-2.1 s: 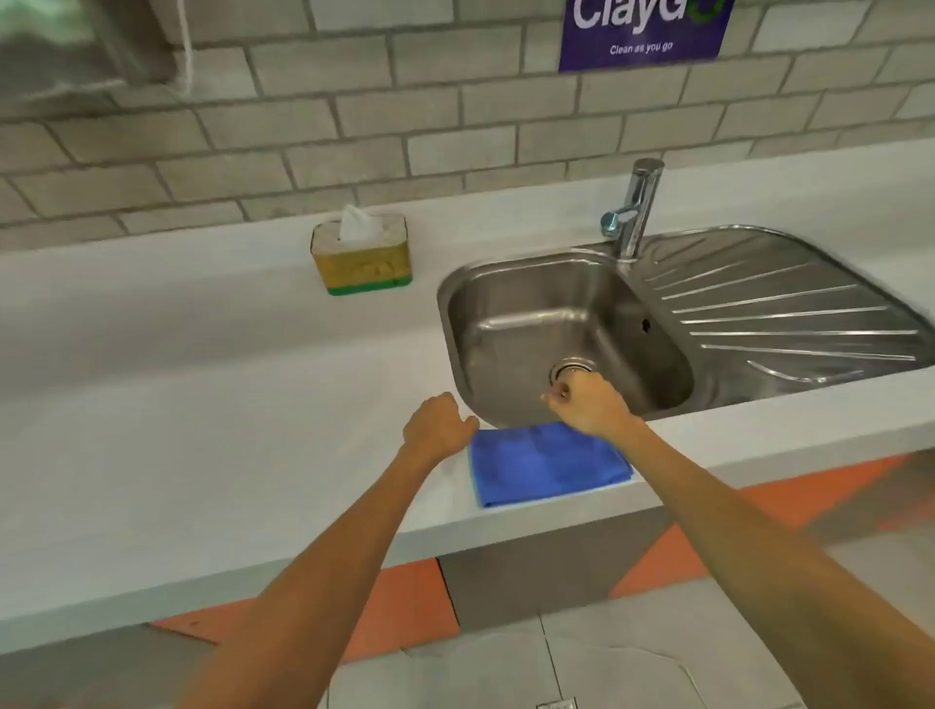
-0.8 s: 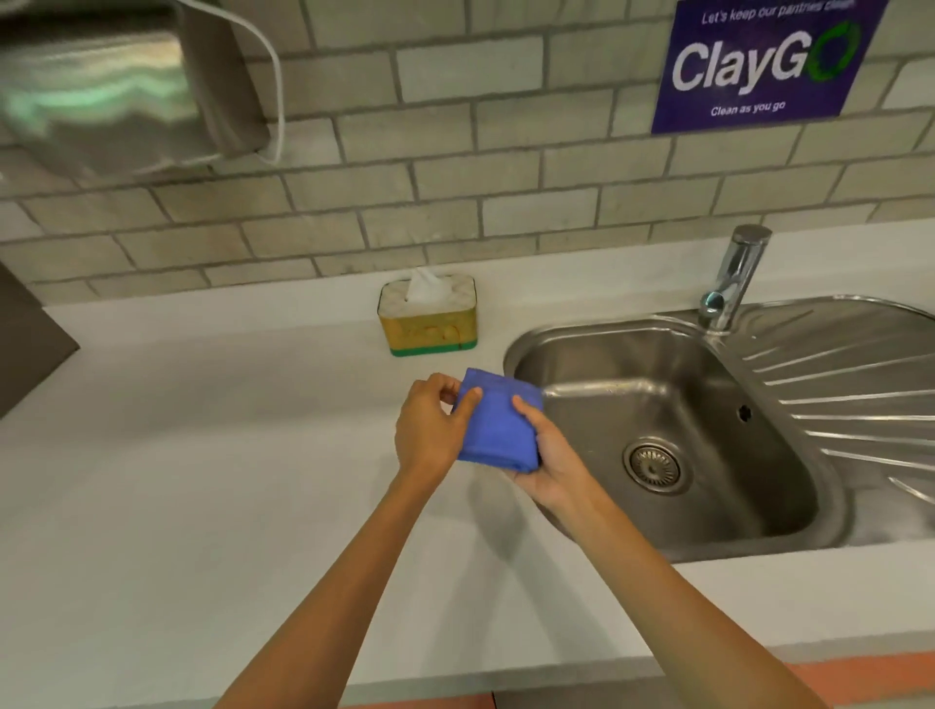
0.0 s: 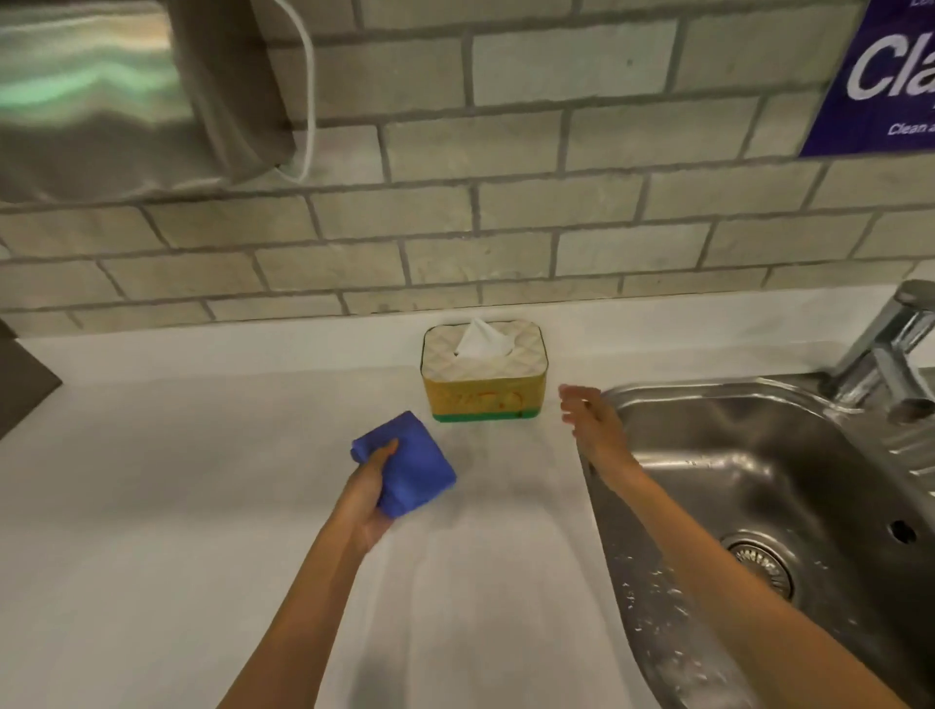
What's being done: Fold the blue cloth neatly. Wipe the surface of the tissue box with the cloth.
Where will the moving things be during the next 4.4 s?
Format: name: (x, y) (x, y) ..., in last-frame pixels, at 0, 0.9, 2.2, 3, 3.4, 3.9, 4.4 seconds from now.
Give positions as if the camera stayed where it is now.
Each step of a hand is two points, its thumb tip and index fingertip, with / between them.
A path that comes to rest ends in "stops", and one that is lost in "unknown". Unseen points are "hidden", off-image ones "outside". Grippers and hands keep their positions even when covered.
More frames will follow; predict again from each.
blue cloth: (405, 463) (404, 411) (390, 440) (423, 437) (428, 417) (420, 421) (436, 432)
yellow and green tissue box: (485, 371) (488, 398) (491, 459) (496, 454) stops
left hand: (398, 444)/(414, 453) (415, 390)/(403, 388) (401, 415)/(392, 412) (445, 441)/(396, 403) (438, 408)/(401, 382) (434, 427)/(408, 390) (450, 445)/(427, 398)
right hand: (562, 387)/(558, 392) (535, 397)/(542, 386) (527, 418)/(550, 398) (528, 415)/(526, 419) stops

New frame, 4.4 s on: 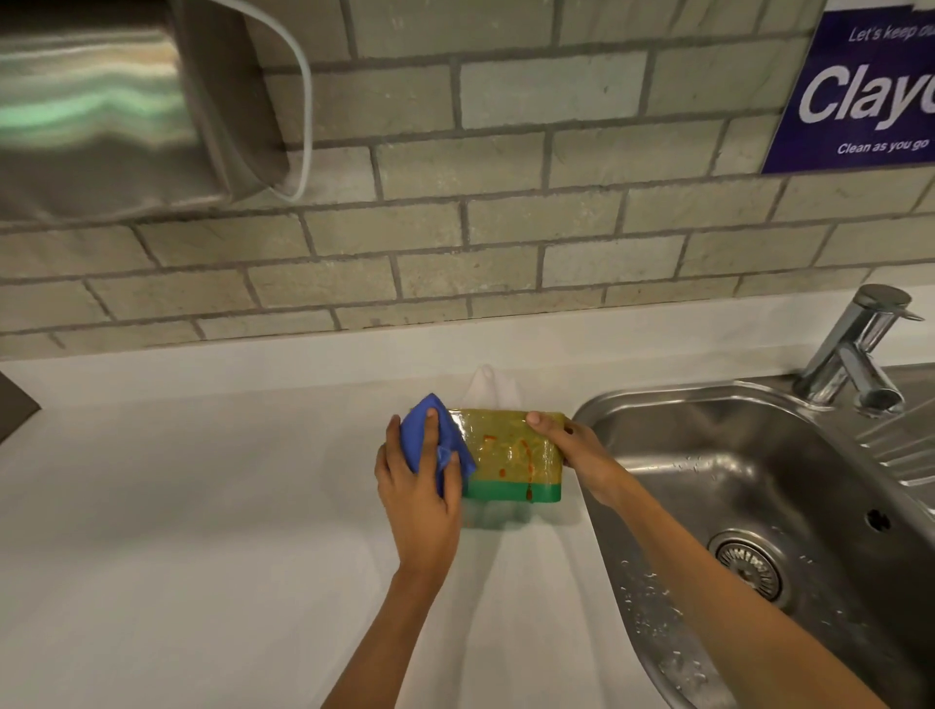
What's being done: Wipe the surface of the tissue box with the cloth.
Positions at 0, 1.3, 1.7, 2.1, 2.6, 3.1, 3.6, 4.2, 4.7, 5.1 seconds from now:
blue cloth: (435, 439) (472, 433) (444, 441) (462, 451) (455, 467) (458, 436) (468, 460) (468, 470) (444, 463) (489, 462)
yellow and green tissue box: (491, 455) (484, 449) (481, 445) (480, 443) (480, 442) (480, 444) (480, 441) (476, 434) stops
left hand: (449, 451)/(425, 407) (508, 438)/(494, 417) (472, 450)/(454, 429) (494, 451)/(477, 433) (483, 478)/(467, 443) (490, 454)/(473, 428) (499, 473)/(486, 428) (498, 489)/(494, 441) (468, 482)/(471, 435) (514, 491)/(524, 443)
right hand: (527, 419)/(524, 423) (534, 408)/(522, 422) (528, 407)/(523, 425) (530, 405)/(523, 426) (528, 406)/(525, 430) (540, 404)/(530, 426) (534, 403)/(526, 430) stops

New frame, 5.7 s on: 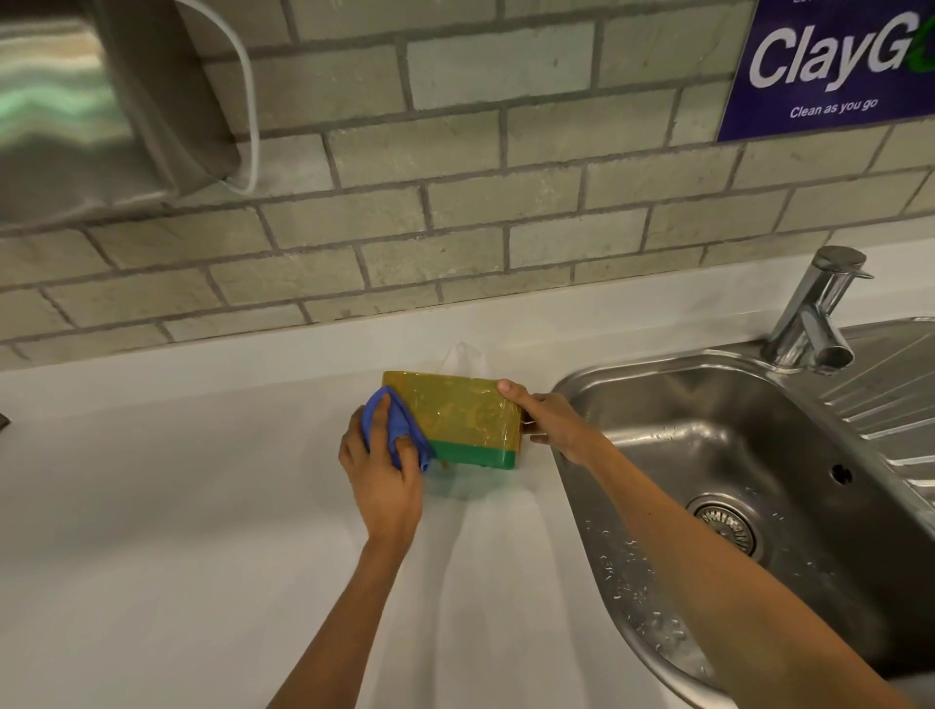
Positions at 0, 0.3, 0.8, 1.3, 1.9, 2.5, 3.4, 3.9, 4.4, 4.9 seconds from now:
blue cloth: (394, 428) (452, 436) (477, 459) (417, 445) (360, 470) (376, 534) (376, 480) (366, 470) (381, 426) (411, 434)
yellow and green tissue box: (449, 418) (449, 418) (448, 417) (439, 420) (413, 433) (401, 441) (454, 439) (455, 451) (458, 442) (459, 433)
left hand: (402, 433)/(386, 394) (485, 457)/(480, 420) (484, 496)/(517, 459) (421, 444)/(399, 406) (362, 445)/(345, 426) (355, 506)/(328, 491) (366, 451)/(367, 434) (371, 424)/(380, 439) (353, 402)/(350, 388) (433, 443)/(418, 406)
right hand: (497, 385)/(500, 412) (497, 382)/(503, 416) (495, 385)/(502, 423) (436, 421)/(489, 384) (400, 500)/(461, 429) (491, 395)/(483, 393) (512, 441)/(509, 422) (512, 429)/(518, 403) (502, 396)/(510, 400) (503, 385)/(486, 408)

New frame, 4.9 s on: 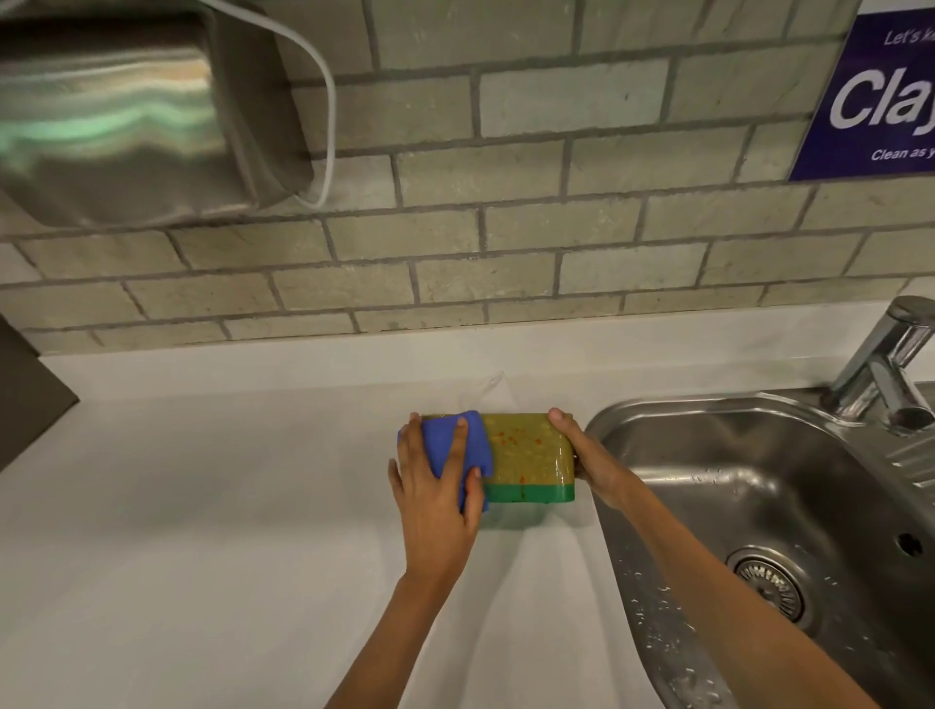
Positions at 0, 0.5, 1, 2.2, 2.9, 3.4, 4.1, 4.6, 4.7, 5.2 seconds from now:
blue cloth: (451, 453) (464, 453) (496, 469) (452, 444) (520, 481) (476, 454) (513, 466) (521, 480) (519, 477) (432, 442)
yellow and green tissue box: (498, 456) (496, 450) (497, 447) (494, 441) (491, 436) (492, 439) (495, 436) (491, 440) (493, 438) (490, 446)
left hand: (473, 465)/(460, 426) (494, 471)/(491, 426) (523, 491)/(527, 445) (453, 439)/(442, 405) (540, 511)/(554, 463) (493, 462)/(485, 421) (544, 477)/(533, 431) (535, 516)/(565, 468) (530, 520)/(565, 471) (421, 440)/(401, 409)
right hand: (547, 413)/(527, 434) (545, 409)/(527, 433) (545, 407)/(533, 440) (543, 409)/(536, 434) (543, 407)/(525, 443) (541, 411)/(536, 432) (548, 407)/(529, 438) (539, 406)/(528, 447) (541, 406)/(528, 443) (532, 426)/(535, 423)

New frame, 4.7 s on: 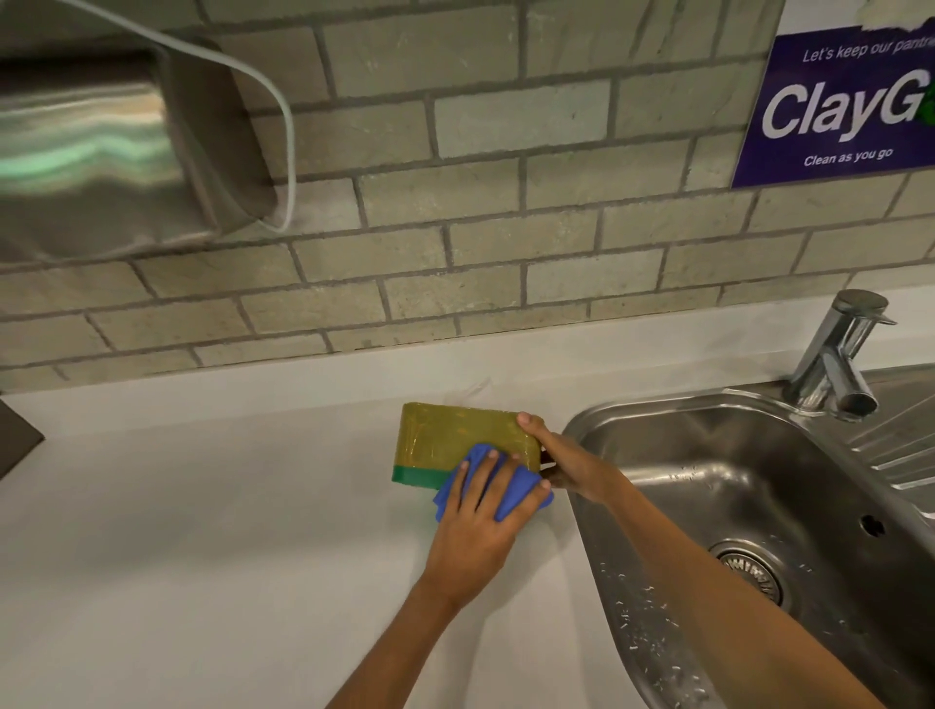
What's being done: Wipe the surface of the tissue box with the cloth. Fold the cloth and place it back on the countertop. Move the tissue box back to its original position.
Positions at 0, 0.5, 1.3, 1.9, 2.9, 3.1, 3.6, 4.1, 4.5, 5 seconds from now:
blue cloth: (494, 485) (406, 457) (433, 545) (505, 581) outside outside outside outside stops
left hand: (508, 528)/(538, 477) (396, 455)/(374, 426) (415, 508)/(410, 529) (465, 513)/(538, 548) outside outside outside outside/(625, 703) (496, 564)/(489, 559) (387, 472)/(387, 465)
right hand: (512, 414)/(504, 452) (504, 435)/(510, 431) (504, 483)/(546, 403) (516, 617)/(508, 571) outside outside outside outside/(829, 680) (636, 530)/(632, 516) (524, 470)/(550, 448)

